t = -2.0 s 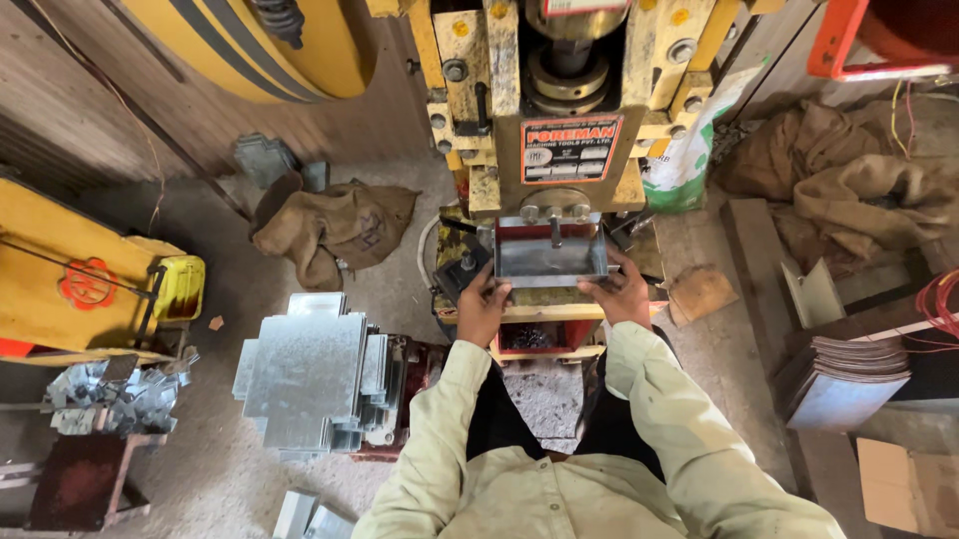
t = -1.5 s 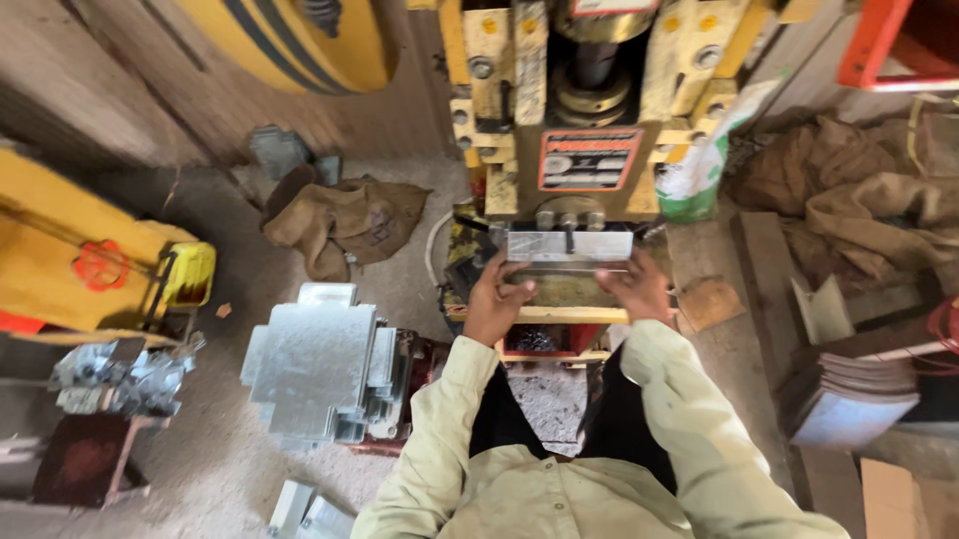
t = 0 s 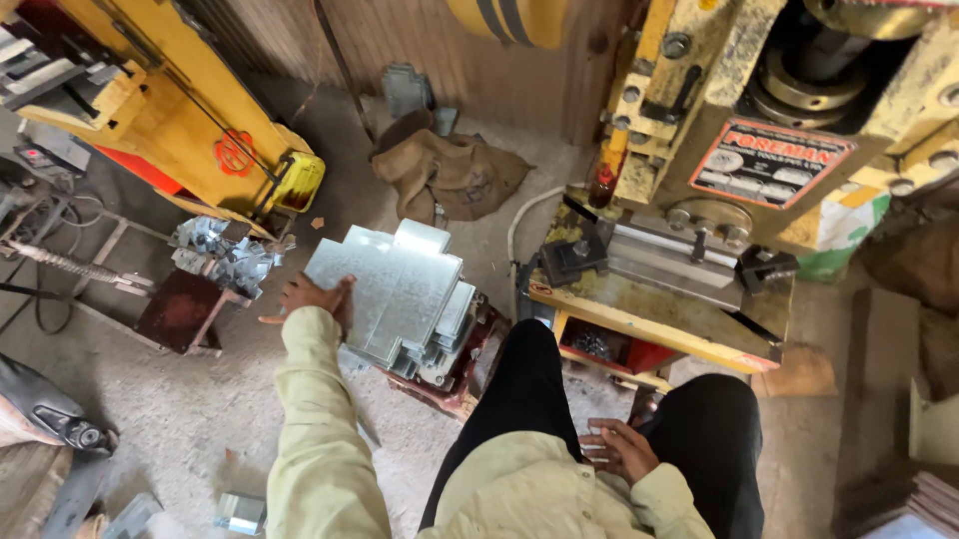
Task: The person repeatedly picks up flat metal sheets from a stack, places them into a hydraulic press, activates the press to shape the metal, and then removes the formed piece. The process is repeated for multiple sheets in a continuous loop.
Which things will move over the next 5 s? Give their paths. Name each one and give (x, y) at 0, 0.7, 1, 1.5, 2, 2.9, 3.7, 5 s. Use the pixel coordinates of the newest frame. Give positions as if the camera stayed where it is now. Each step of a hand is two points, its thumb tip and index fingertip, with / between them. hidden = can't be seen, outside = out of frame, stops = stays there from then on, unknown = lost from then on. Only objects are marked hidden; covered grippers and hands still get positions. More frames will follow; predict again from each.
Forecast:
galvanized metal sheet: (382, 292) (618, 329) (648, 327) (656, 309) (663, 288) (663, 308) (655, 296) (660, 290)
left hand: (349, 278)/(293, 274) (557, 308)/(556, 307) (574, 338)/(573, 341) (574, 308)/(582, 309) (568, 287)/(600, 304) (583, 319)/(589, 318) (559, 295)/(581, 313) (589, 311)/(597, 297)
right hand: (605, 428)/(590, 423) (631, 398)/(629, 378) (674, 376)/(699, 351) (707, 356)/(702, 338) (732, 308)/(702, 300) (700, 374)/(712, 350) (726, 336)/(703, 351) (652, 336)/(642, 338)

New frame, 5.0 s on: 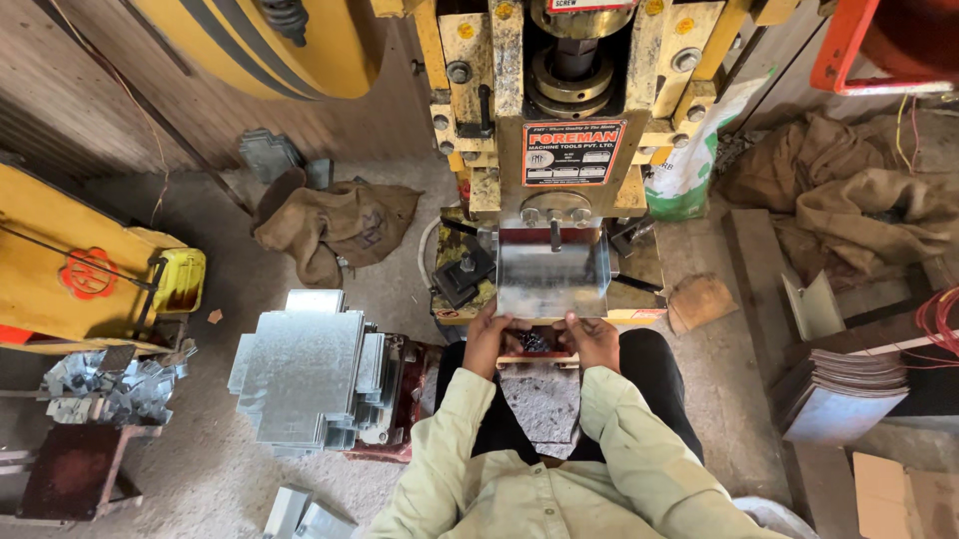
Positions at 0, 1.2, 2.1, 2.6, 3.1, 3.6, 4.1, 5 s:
galvanized metal sheet: (551, 277) (551, 305) (550, 262) (558, 263) (507, 326) hidden hidden hidden
galvanized metal sheet: (303, 374) (303, 374) (303, 374) (303, 374) (303, 374) (295, 392) (278, 376) (555, 300)
left hand: (505, 315)/(509, 299) (454, 292)/(505, 297) (505, 290)/(490, 269) (509, 303)/(497, 271) (500, 376)/(505, 365) (375, 334)/(353, 327) (254, 367)/(214, 381) (504, 324)/(510, 327)
right hand: (570, 315)/(564, 320) (602, 299)/(617, 270) (587, 293)/(609, 263) (606, 297)/(610, 271) (567, 344)/(570, 311) (461, 439)/(449, 436) (590, 410)/(581, 409) (601, 336)/(600, 327)

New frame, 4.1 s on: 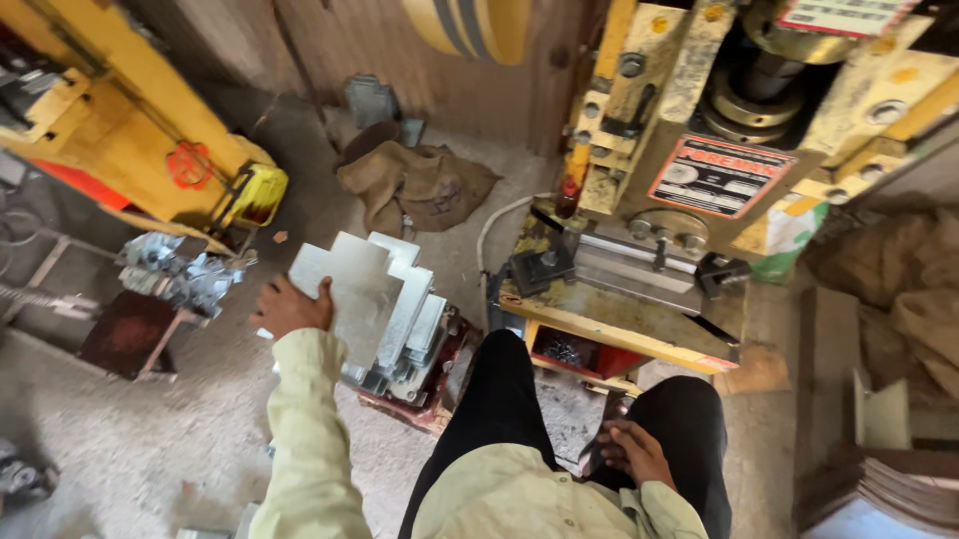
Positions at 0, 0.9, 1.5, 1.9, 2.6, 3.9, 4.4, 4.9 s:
galvanized metal sheet: (345, 296) (623, 313) (628, 304) (636, 272) (638, 319) (628, 301) (623, 294) (623, 291)
left hand: (325, 281)/(287, 281) (563, 320)/(566, 325) (556, 292)/(570, 302) (542, 283)/(568, 304) (600, 343)/(601, 321) (547, 300)/(571, 320) (559, 295)/(588, 319) (573, 307)/(572, 288)
right hand: (617, 430)/(607, 427) (658, 363)/(657, 354) (696, 343)/(688, 325) (726, 347)/(699, 325) (602, 443)/(584, 437) (719, 352)/(684, 332) (693, 320)/(685, 320) (634, 336)/(619, 340)

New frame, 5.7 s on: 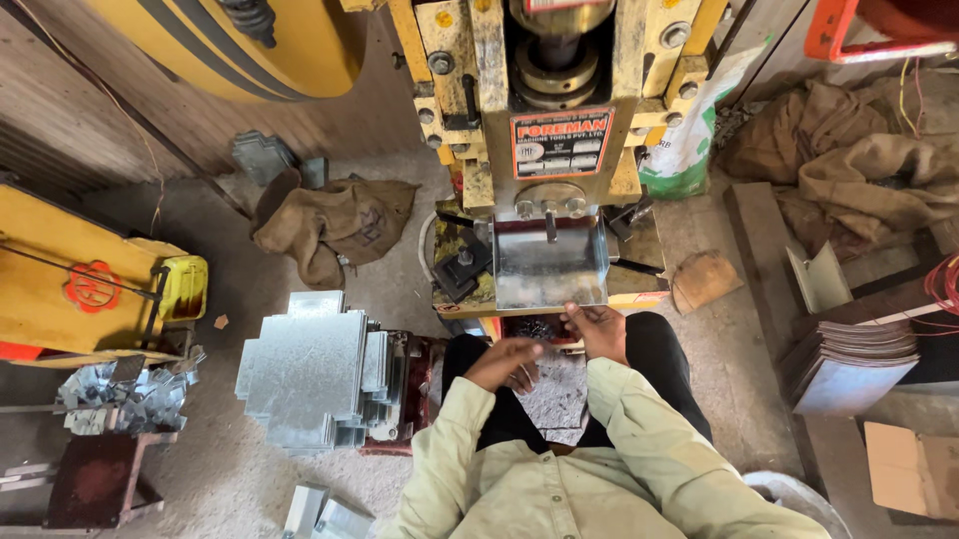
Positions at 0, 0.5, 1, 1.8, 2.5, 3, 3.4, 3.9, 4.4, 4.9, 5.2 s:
galvanized metal sheet: (550, 266) (547, 248) (557, 291) (554, 241) (550, 250) (554, 255) (551, 261) (411, 452) hidden hidden hidden
galvanized metal sheet: (304, 373) (304, 373) (304, 373) (304, 373) (304, 373) (304, 373) (304, 373) (304, 373) (289, 423) (279, 407) (302, 432)
left hand: (537, 347)/(546, 347) (551, 258)/(555, 282) (486, 279)/(508, 281) (513, 287)/(495, 257) (508, 285)/(490, 263) (521, 286)/(482, 255) (515, 310)/(491, 277) (559, 414)/(554, 396) (346, 362)/(310, 351) (281, 393)/(225, 410) (271, 418)/(242, 431)
right hand: (571, 307)/(568, 310) (609, 296)/(585, 303) (626, 274)/(616, 252) (580, 279)/(609, 244) (583, 283)/(609, 252) (582, 273)/(612, 243) (619, 277)/(629, 272) (470, 443)/(467, 413) (476, 465)/(459, 462) (513, 443)/(497, 444) (567, 403)/(556, 405)

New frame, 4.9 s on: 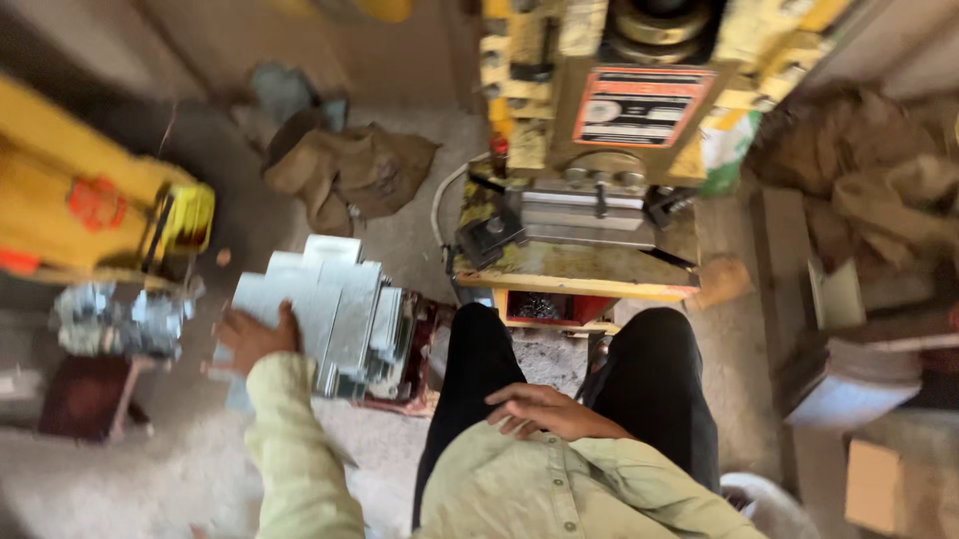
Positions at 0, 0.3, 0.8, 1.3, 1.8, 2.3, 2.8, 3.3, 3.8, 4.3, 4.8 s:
galvanized metal sheet: (288, 317) (309, 344) (566, 311) (580, 274) (590, 273) (597, 254) (598, 272) (606, 270) (610, 270) (610, 260) (595, 269)
left hand: (289, 306)/(229, 309) (277, 326)/(247, 331) (500, 289)/(503, 285) (514, 291)/(516, 296) (514, 279)/(527, 286) (501, 266)/(536, 283) (554, 318)/(596, 333) (542, 291)/(541, 295) (541, 304)/(548, 289) (531, 287)/(545, 277) (512, 276)/(549, 288)
right hand: (513, 403)/(494, 402) (566, 380)/(553, 380) (589, 370)/(585, 357) (616, 320)/(639, 290) (665, 308)/(645, 288) (683, 286)/(642, 273) (596, 364)/(563, 361) (660, 327)/(666, 305) (660, 325)/(665, 299) (683, 302)/(664, 287) (652, 274)/(647, 272)

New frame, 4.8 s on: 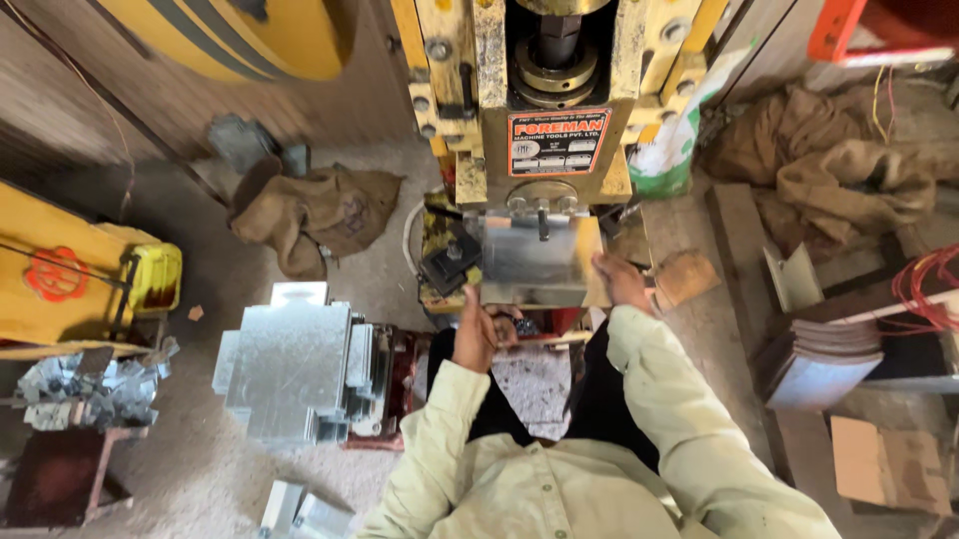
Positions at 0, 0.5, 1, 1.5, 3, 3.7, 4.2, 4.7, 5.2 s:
galvanized metal sheet: (542, 262) (530, 253) (528, 256) (539, 223) (533, 236) (533, 230) (542, 254) (535, 315) (339, 456)
left hand: (463, 288)/(504, 290) (487, 294)/(486, 281) (491, 316)/(507, 304) (526, 291)/(530, 282) (496, 268)/(477, 236) (494, 265)/(475, 236) (510, 281)/(487, 248) (504, 363)/(496, 350) (476, 458)/(473, 449)
right hand: (601, 253)/(597, 251) (554, 299)/(545, 300) (552, 296)/(545, 297) (565, 295)/(559, 292) (566, 274)/(592, 233) (569, 266)/(586, 232) (573, 269)/(593, 237) (574, 311)/(587, 284) (382, 425)/(383, 387)

